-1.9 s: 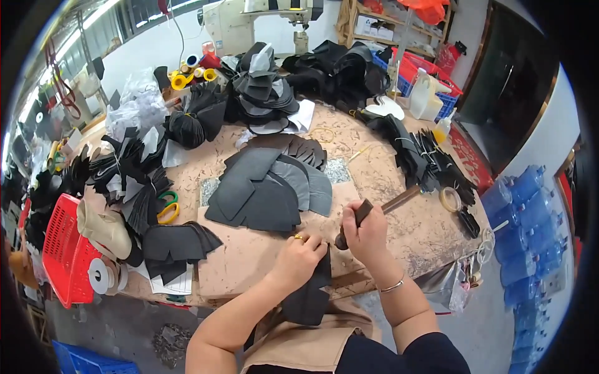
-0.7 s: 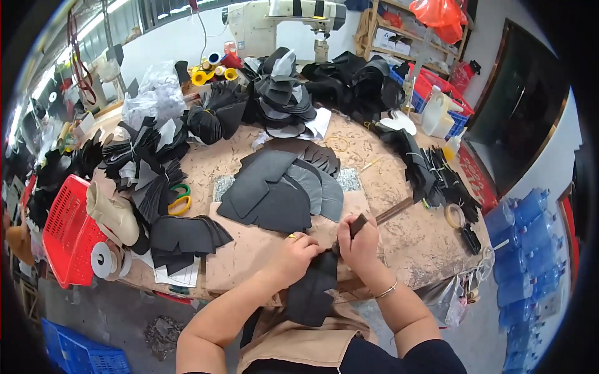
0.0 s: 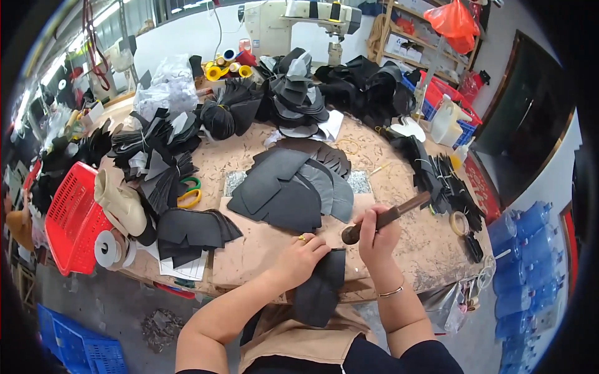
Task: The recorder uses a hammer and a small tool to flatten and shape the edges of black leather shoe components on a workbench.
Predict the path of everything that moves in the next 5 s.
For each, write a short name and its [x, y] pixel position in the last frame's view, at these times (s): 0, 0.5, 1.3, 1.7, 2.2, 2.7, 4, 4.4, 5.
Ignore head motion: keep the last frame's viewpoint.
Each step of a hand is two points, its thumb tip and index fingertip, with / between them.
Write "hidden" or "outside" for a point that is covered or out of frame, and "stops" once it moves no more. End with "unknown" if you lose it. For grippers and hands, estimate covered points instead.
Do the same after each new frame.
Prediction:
wooden-handled hammer: [386, 217] [372, 222] [363, 219] [359, 217] [357, 218] [355, 218] [348, 221] [350, 220] [383, 227]
left hand: [315, 259]/[327, 250] [314, 261]/[326, 250] [313, 256]/[318, 249] [314, 260]/[319, 254] [310, 262]/[316, 254] [306, 263]/[312, 255] [305, 267]/[309, 258] [304, 269]/[308, 262] [327, 251]/[328, 245]
right hand: [363, 212]/[362, 217] [347, 222]/[348, 224] [333, 220]/[336, 223] [334, 220]/[337, 224] [329, 222]/[332, 224] [323, 223]/[327, 225] [318, 229]/[322, 230] [318, 229]/[322, 229] [357, 225]/[358, 232]

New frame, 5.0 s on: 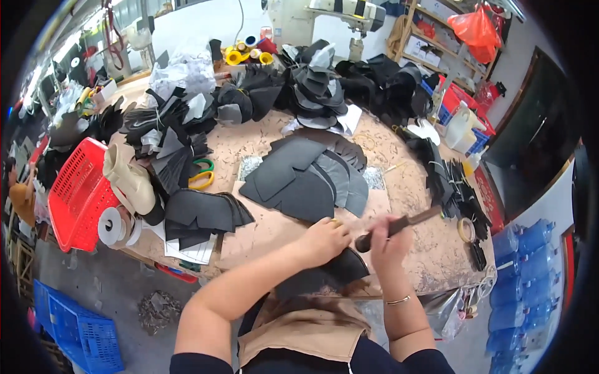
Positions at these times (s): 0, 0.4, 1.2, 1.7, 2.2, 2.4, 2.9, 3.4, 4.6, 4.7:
wooden-handled hammer: [398, 225] [395, 234] [395, 228] [400, 226] [392, 224] [386, 222] [383, 218] [367, 211] [343, 204] [346, 207]
black notched leather piece: [324, 272] [328, 265] [327, 269] [328, 268] [327, 268] [325, 268] [325, 267] [323, 265] [315, 264] [315, 264]
left hand: [339, 244]/[340, 238] [338, 249]/[347, 245] [332, 255]/[345, 247] [331, 254]/[339, 250] [327, 252]/[334, 248] [323, 249]/[330, 244] [318, 251]/[329, 246] [308, 250]/[318, 244] [298, 252]/[302, 245] [298, 252]/[302, 245]
right hand: [373, 221]/[373, 228] [369, 233]/[374, 233] [378, 230]/[376, 235] [376, 224]/[374, 228] [364, 224]/[365, 228] [360, 225]/[361, 226] [349, 221]/[351, 222] [341, 219]/[343, 220] [311, 216]/[316, 216] [314, 215]/[318, 216]

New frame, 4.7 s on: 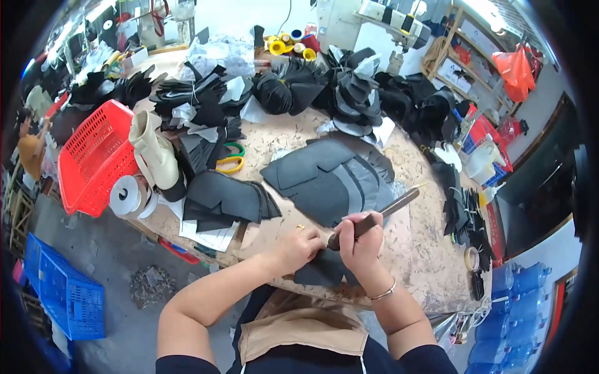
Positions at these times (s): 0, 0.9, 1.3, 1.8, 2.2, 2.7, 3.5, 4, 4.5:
wooden-handled hammer: [374, 218] [404, 236] [402, 233] [399, 232] [397, 230] [394, 226] [402, 225] [389, 223] [386, 225]
black notched leather piece: [329, 267] [351, 280] stops
left hand: [315, 253]/[320, 247] [346, 252]/[356, 250] [345, 248]/[352, 245] [348, 248]/[352, 246] [341, 247]/[347, 245] [336, 247]/[347, 244] [332, 248]/[341, 244] stops
right hand: [342, 221]/[346, 222] [379, 228]/[383, 230] [375, 229]/[379, 230] [373, 223]/[376, 226] [370, 220]/[374, 223] [370, 218]/[374, 220] [368, 222]/[378, 222] [360, 222]/[370, 222] [350, 229]/[361, 227]

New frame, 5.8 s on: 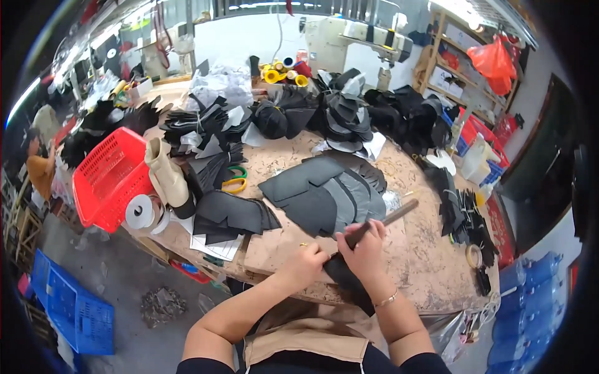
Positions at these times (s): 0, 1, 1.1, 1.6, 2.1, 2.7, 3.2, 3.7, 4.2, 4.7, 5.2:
wooden-handled hammer: [373, 226] [364, 230] [363, 232] [356, 234] [418, 249] [408, 264] [414, 264] [412, 262] [414, 267] [403, 253] [399, 256]
black notched leather piece: [347, 280] [344, 280] [346, 281] [348, 284] [348, 277] [350, 273] [227, 209] [237, 211] stops
black notched leather piece: [299, 179] [299, 179] [299, 179] [299, 179] [299, 179] [299, 179] [299, 179] [314, 171] [326, 252] [330, 297] [331, 297]
left hand: [322, 264]/[326, 258] [323, 288]/[325, 272] [323, 286]/[326, 270] [333, 301]/[343, 284] [332, 291]/[339, 282] [340, 281]/[349, 267] [275, 208]/[279, 191] [316, 166]/[312, 152] [335, 215]/[343, 205] [345, 261]/[348, 255] [347, 259]/[350, 258]
right hand: [337, 235]/[346, 232] [329, 242]/[337, 241] [329, 240]/[337, 240] [324, 248]/[332, 241] [382, 240]/[398, 236] [391, 259]/[409, 251] [390, 261]/[403, 251] [386, 260]/[403, 251] [397, 264]/[405, 254] [372, 254]/[377, 249] [374, 254]/[380, 248]

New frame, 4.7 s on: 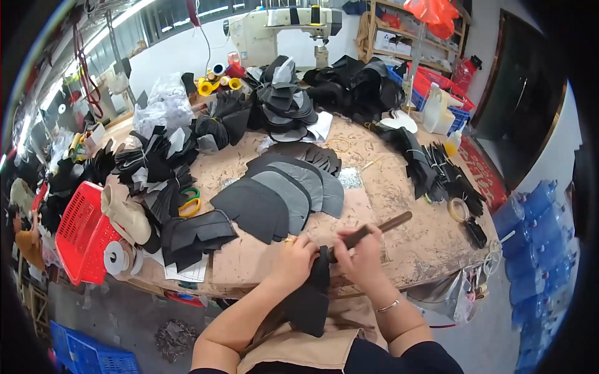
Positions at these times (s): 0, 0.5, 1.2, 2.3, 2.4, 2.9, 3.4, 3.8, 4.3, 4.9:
wooden-handled hammer: [370, 233] [368, 237] [372, 221] [359, 227] [357, 224] [354, 221] [355, 223] [354, 226] [351, 224] [341, 224]
left hand: [315, 254]/[316, 248] [316, 253]/[319, 251] [311, 259]/[321, 252] [306, 260]/[315, 251] [305, 261]/[315, 252] [302, 263]/[313, 256] [300, 266]/[307, 256] [300, 265]/[308, 257] [298, 269]/[305, 257] [299, 268]/[302, 263]
right hand: [336, 243]/[341, 236] [340, 242]/[345, 233] [340, 228]/[344, 222] [329, 235]/[333, 229] [329, 233]/[333, 227] [325, 233]/[327, 227] [321, 234]/[325, 230] [323, 232]/[326, 231] [315, 233]/[318, 230] [308, 238]/[312, 234]

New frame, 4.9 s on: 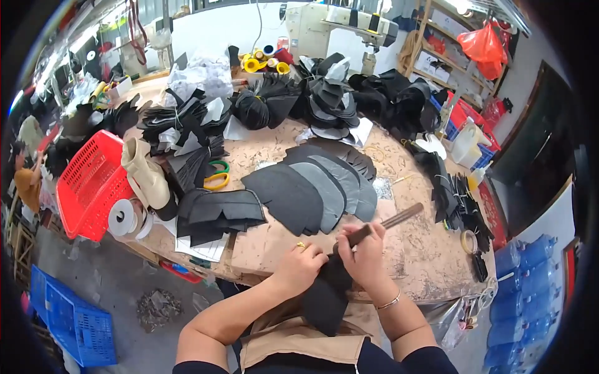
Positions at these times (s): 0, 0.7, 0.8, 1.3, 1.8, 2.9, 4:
wooden-handled hammer: [374, 229] [369, 232] [368, 231] [371, 233] [370, 233] [368, 227] [406, 244]
black notched leather piece: [327, 295] [326, 296] [326, 295] [326, 298] [327, 299] [326, 298] [330, 282]
left hand: [319, 263]/[323, 259] [314, 264]/[321, 257] [313, 264]/[320, 256] [314, 270]/[318, 259] [314, 271]/[317, 261] [312, 269]/[315, 262] [335, 264]/[345, 257]
right hand: [340, 236]/[345, 233] [335, 239]/[341, 236] [334, 238]/[340, 235] [337, 241]/[342, 236] [328, 242]/[333, 238] [332, 236]/[335, 231] [369, 243]/[381, 236]

